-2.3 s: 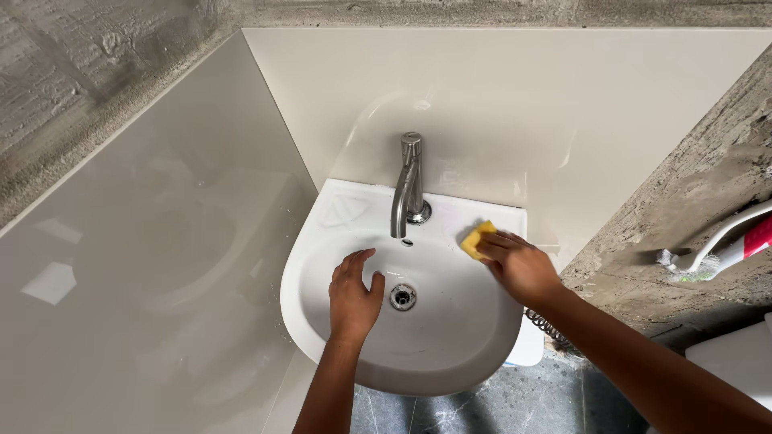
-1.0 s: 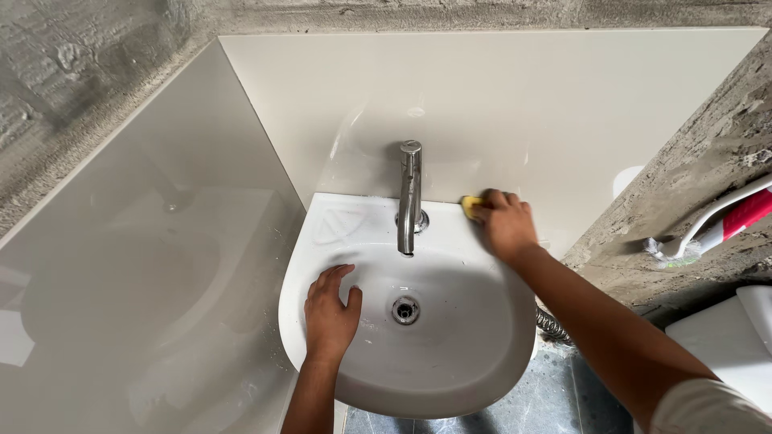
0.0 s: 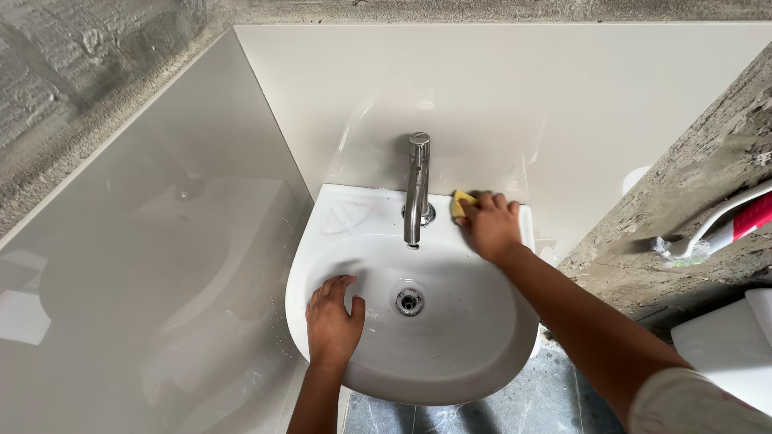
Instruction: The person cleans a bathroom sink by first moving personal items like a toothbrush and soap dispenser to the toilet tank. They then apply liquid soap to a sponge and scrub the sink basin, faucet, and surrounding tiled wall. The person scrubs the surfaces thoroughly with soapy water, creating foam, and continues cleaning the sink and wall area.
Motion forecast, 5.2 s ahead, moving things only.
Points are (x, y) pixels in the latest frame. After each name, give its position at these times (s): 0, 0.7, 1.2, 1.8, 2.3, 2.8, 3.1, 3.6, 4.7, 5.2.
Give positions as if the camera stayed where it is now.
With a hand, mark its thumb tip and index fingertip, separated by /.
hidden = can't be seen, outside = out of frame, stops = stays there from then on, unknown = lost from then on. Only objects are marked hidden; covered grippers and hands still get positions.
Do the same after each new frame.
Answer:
yellow sponge: (463, 206) (491, 239) (508, 229) (475, 209) (493, 211) (492, 211) (476, 246) (399, 128) (422, 144) (430, 147)
right hand: (461, 218)/(463, 200) (495, 256)/(489, 231) (515, 251)/(513, 220) (472, 225)/(483, 214) (509, 224)/(493, 211) (489, 222)/(498, 205) (481, 245)/(489, 237) (395, 135)/(404, 139) (440, 122)/(410, 139) (435, 132)/(414, 140)

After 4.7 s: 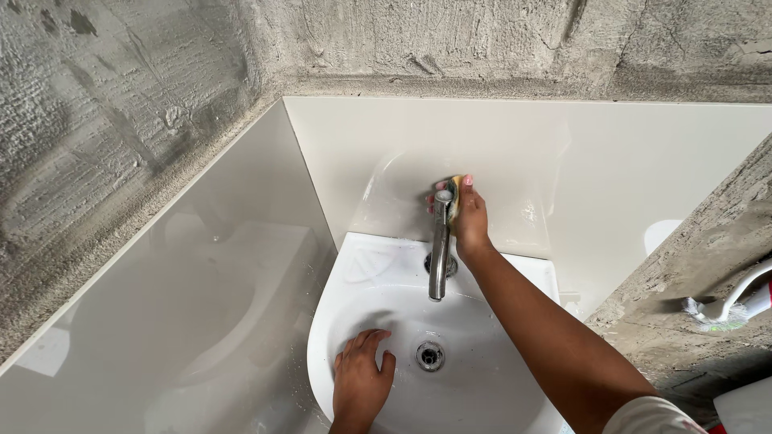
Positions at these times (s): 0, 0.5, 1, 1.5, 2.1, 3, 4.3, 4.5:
yellow sponge: (452, 198) (460, 200) (450, 200) (456, 220) (454, 234) (434, 300) (449, 278) (454, 234)
left hand: (386, 355)/(386, 333) (390, 354)/(389, 332) (402, 256)/(409, 239) (421, 219)/(430, 205) (415, 230)/(433, 219) (399, 242)/(421, 232) (423, 264)/(430, 240) (417, 264)/(425, 242)
right hand: (470, 178)/(440, 193) (465, 188)/(444, 194) (435, 221)/(437, 219) (453, 207)/(455, 199) (449, 242)/(453, 223) (445, 320)/(435, 284) (448, 270)/(431, 266) (448, 239)/(435, 242)

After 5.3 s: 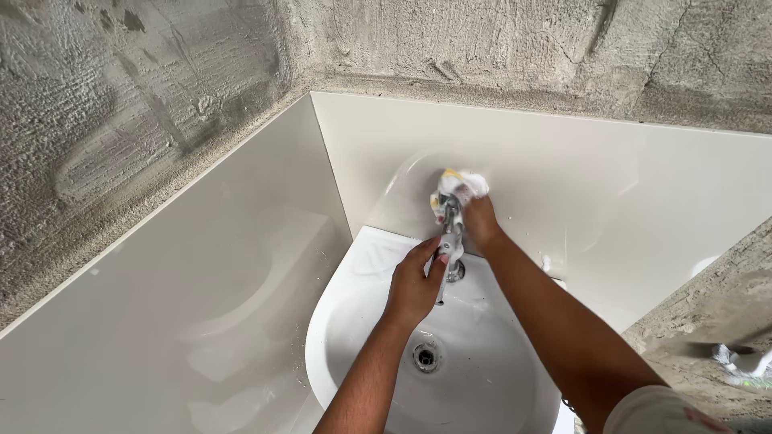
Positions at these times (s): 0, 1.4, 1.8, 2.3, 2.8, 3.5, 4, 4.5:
yellow sponge: (454, 188) (468, 219) (467, 223) (464, 207) (460, 208) (466, 270) (449, 199) (454, 211)
left hand: (444, 258)/(438, 238) (439, 241)/(444, 212) (438, 241)/(445, 212) (440, 244)/(444, 216) (434, 252)/(437, 218) (440, 266)/(435, 267) (453, 208)/(457, 206) (454, 231)/(453, 201)
right hand: (450, 190)/(441, 188) (456, 237)/(452, 221) (470, 245)/(467, 207) (468, 212)/(459, 202) (472, 203)/(454, 206) (459, 280)/(461, 271) (478, 216)/(464, 213) (478, 223)/(463, 228)

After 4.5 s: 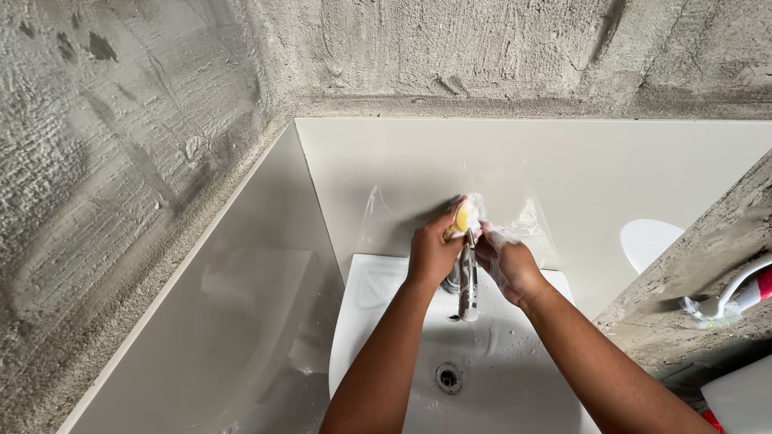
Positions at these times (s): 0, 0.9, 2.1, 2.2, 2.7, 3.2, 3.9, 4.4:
yellow sponge: (463, 217) (450, 221) (482, 304) (485, 302) (469, 219) (463, 228) (477, 247) (473, 259)
left hand: (466, 237)/(460, 207) (448, 240)/(455, 233) (458, 304)/(453, 300) (454, 298)/(453, 294) (453, 275)/(444, 250) (465, 266)/(452, 245) (466, 265)/(459, 239) (467, 263)/(460, 240)
right hand: (489, 226)/(470, 232) (489, 249)/(470, 246) (479, 324)/(475, 283) (479, 327)/(484, 293) (475, 224)/(463, 221) (471, 244)/(456, 242) (473, 267)/(465, 243) (469, 276)/(461, 253)

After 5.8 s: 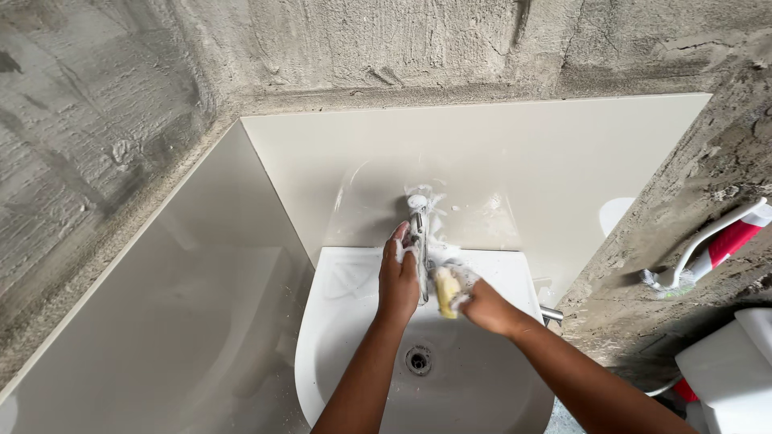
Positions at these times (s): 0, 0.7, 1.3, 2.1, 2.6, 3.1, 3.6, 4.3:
yellow sponge: (449, 291) (451, 256) (462, 260) (458, 259) (454, 260) (449, 265) (513, 279) (474, 298)
left hand: (408, 250)/(405, 222) (428, 251)/(401, 212) (426, 249)/(400, 210) (427, 250)/(400, 212) (428, 250)/(402, 211) (426, 249)/(400, 211) (430, 252)/(404, 215) (419, 279)/(401, 250)
right hand: (464, 303)/(441, 275) (460, 273)/(454, 263) (463, 278)/(458, 256) (471, 276)/(465, 263) (474, 274)/(472, 264) (459, 280)/(453, 266) (511, 300)/(520, 288) (479, 319)/(457, 304)

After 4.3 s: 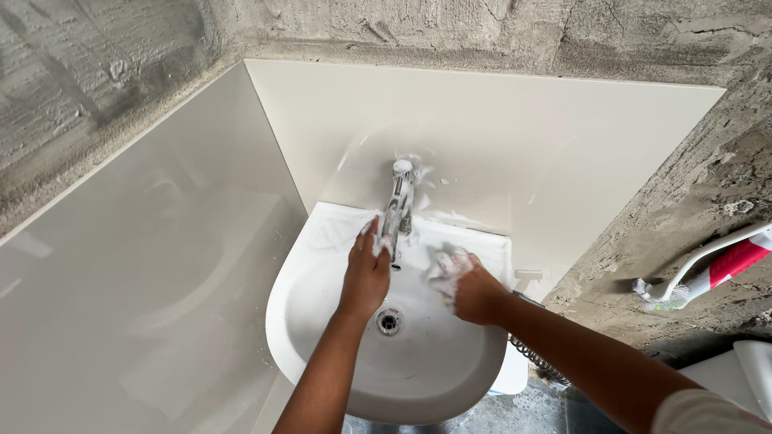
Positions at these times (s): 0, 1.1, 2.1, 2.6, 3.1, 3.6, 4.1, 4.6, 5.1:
yellow sponge: (446, 280) (471, 340) (518, 251) (512, 258) (505, 254) (516, 256) (507, 352) (467, 418) outside
left hand: (387, 248)/(376, 218) (367, 347)/(364, 319) (457, 380)/(458, 368) (447, 389)/(450, 374) (450, 386)/(451, 373) (454, 387)/(454, 371) (438, 380)/(444, 364) outside/(306, 430) outside
right hand: (447, 300)/(430, 283) (470, 340)/(467, 330) (508, 266)/(497, 264) (512, 262)/(486, 269) (508, 270)/(500, 268) (504, 262)/(495, 263) (480, 377)/(488, 360) outside outside/(288, 418)

